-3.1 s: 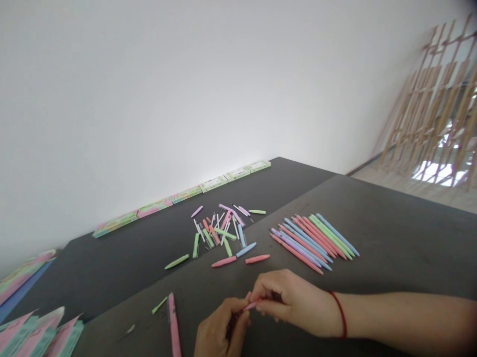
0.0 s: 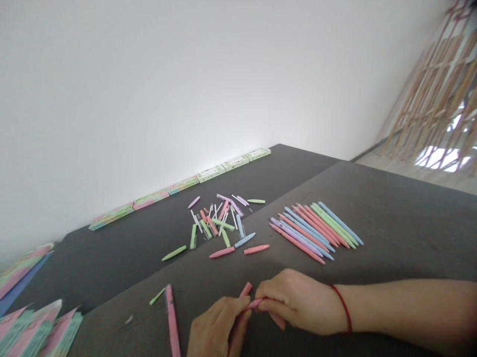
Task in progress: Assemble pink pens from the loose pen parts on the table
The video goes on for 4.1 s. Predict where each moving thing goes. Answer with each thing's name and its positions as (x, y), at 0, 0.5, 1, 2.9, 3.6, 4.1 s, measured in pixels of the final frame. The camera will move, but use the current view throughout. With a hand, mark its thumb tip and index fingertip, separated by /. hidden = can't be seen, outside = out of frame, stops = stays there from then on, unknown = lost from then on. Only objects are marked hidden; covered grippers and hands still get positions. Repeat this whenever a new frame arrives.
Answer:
pink pen upper barrel: (170, 302) (170, 302) (170, 302) hidden (221, 281) (212, 279)
pink pen tip section: (174, 340) (174, 340) (174, 340) (246, 289) (234, 270) (229, 271)
right hand: (257, 305)/(270, 325) (258, 307)/(264, 323) (257, 308)/(262, 320) (251, 292)/(253, 288) (231, 279)/(236, 267) (235, 272)/(239, 268)

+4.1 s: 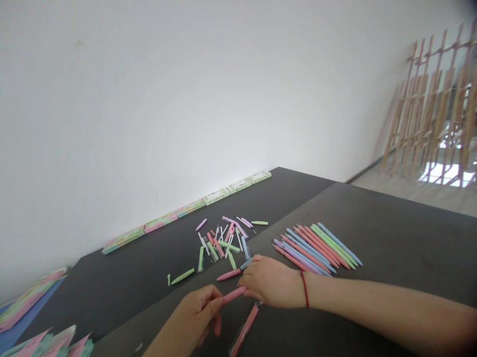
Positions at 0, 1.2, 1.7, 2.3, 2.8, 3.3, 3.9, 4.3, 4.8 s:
pink pen upper barrel: (221, 301) (213, 292) (209, 290) (203, 281) (191, 286) (212, 311) (199, 291) (204, 297) (213, 293)
pink pen tip section: (237, 293) (237, 283) (237, 281) (246, 272) (246, 276) stops
left hand: (228, 299)/(225, 309) (221, 291)/(215, 302) (214, 291)/(208, 302) (201, 276)/(197, 295) (192, 281)/(186, 292) (206, 317)/(206, 313) (203, 291)/(202, 287) (206, 290)/(205, 287) (207, 297)/(208, 292)
right hand: (243, 295)/(246, 291) (243, 285)/(244, 284) (243, 283)/(244, 282) (244, 278)/(247, 279) (250, 277)/(250, 276) (252, 276)/(251, 275) (253, 274)/(252, 274) (256, 279)/(255, 275) (265, 304)/(259, 295)

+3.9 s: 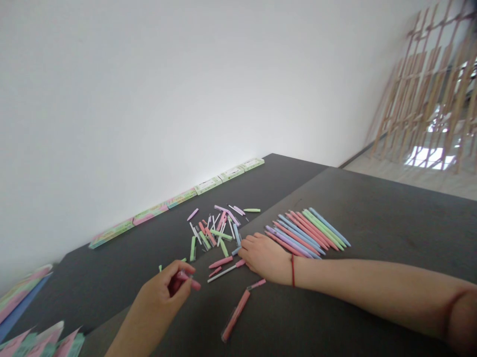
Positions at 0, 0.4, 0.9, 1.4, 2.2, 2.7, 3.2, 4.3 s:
pink pen upper barrel: (189, 281) (194, 287) (204, 281) (201, 284) (213, 274) (185, 286) (187, 280) (250, 307)
small pink pen clicker: (259, 284) (259, 284) (254, 288) (251, 277) (232, 278) (230, 278) (231, 285) (233, 275)
left hand: (194, 280)/(192, 276) (196, 280)/(196, 277) (198, 286)/(200, 281) (192, 289)/(192, 291) (210, 273)/(213, 271) (184, 268)/(181, 287) (183, 264)/(180, 278) (251, 307)/(253, 305)
right hand: (245, 260)/(245, 260) (247, 265)/(247, 262) (257, 287)/(252, 280) (256, 277)/(253, 268) (231, 286)/(232, 285) (231, 287)/(231, 283) (235, 294)/(237, 289) (237, 284)/(240, 279)

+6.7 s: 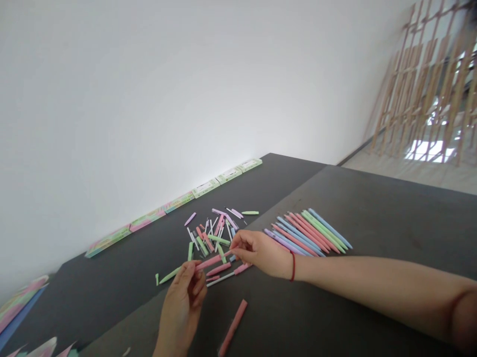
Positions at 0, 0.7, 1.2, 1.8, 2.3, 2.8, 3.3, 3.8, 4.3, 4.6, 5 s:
pink pen upper barrel: (206, 264) (219, 283) (219, 289) (227, 295) (216, 301) (207, 302) (209, 302) (211, 302) (212, 302) (206, 301) (208, 304)
pink pen tip section: (242, 268) (242, 268) (242, 268) (242, 268) (242, 268) (242, 268) (242, 268) (236, 267) (230, 276) (242, 256) (236, 284)
white pen refill: (221, 279) (221, 279) (221, 279) (221, 279) (221, 279) (221, 279) (221, 279) (218, 278) (216, 286) stops
small pink pen clicker: (230, 252) (231, 271) hidden hidden hidden hidden hidden hidden hidden hidden hidden
left hand: (198, 262)/(200, 267) (215, 287)/(216, 295) (212, 293)/(214, 298) unknown
right hand: (232, 255)/(233, 254) (232, 270)/(231, 272) (233, 279)/(223, 276) (233, 303)/(227, 293) (238, 298)/(228, 285) (253, 253)/(253, 253) (254, 257)/(251, 256) (247, 271)/(246, 266) (239, 277)/(241, 274) (248, 258)/(249, 256) (233, 294)/(222, 276)

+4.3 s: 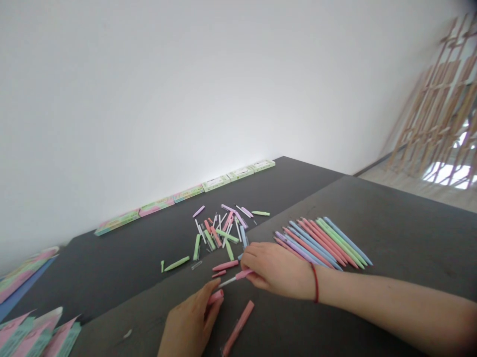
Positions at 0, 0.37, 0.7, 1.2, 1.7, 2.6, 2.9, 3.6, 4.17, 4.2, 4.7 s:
pink pen tip section: (244, 274) (258, 254) (250, 282) (251, 284) (251, 284) (251, 284) (251, 284) (251, 284) hidden hidden hidden
white pen refill: (228, 282) (223, 283) (225, 284) (230, 266) (225, 276) (231, 290) (232, 283) (232, 287) (233, 290) stops
left hand: (216, 299)/(221, 289) (212, 295)/(216, 302) (215, 298)/(221, 301) (213, 293)/(216, 298) (214, 296)/(216, 305) (222, 303)/(225, 301) (221, 298)/(226, 296) (223, 304)/(226, 292) (223, 305)/(226, 299) stops
right hand: (246, 276)/(247, 273) (258, 258)/(259, 257) (240, 293)/(229, 273) (251, 251)/(248, 256) (248, 262)/(244, 267) (241, 282)/(238, 288) (246, 294)/(235, 271) (245, 274)/(244, 275) (245, 283)/(242, 290) (246, 285)/(243, 293) (245, 287)/(247, 294)

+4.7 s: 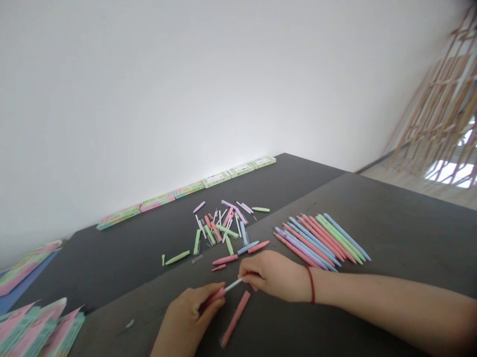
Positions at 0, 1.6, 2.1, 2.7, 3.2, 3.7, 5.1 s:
pink pen upper barrel: (215, 297) hidden hidden (213, 303) hidden hidden (223, 307)
pink pen tip section: hidden hidden hidden hidden (250, 276) (249, 271) (234, 300)
white pen refill: (233, 286) (224, 290) (229, 299) (225, 294) (224, 284) (224, 286) hidden
right hand: (244, 281)/(246, 288) (245, 300)/(248, 302) (245, 312)/(248, 310) (238, 292)/(238, 291) (260, 276)/(259, 268) (256, 273)/(259, 271) (235, 307)/(238, 300)

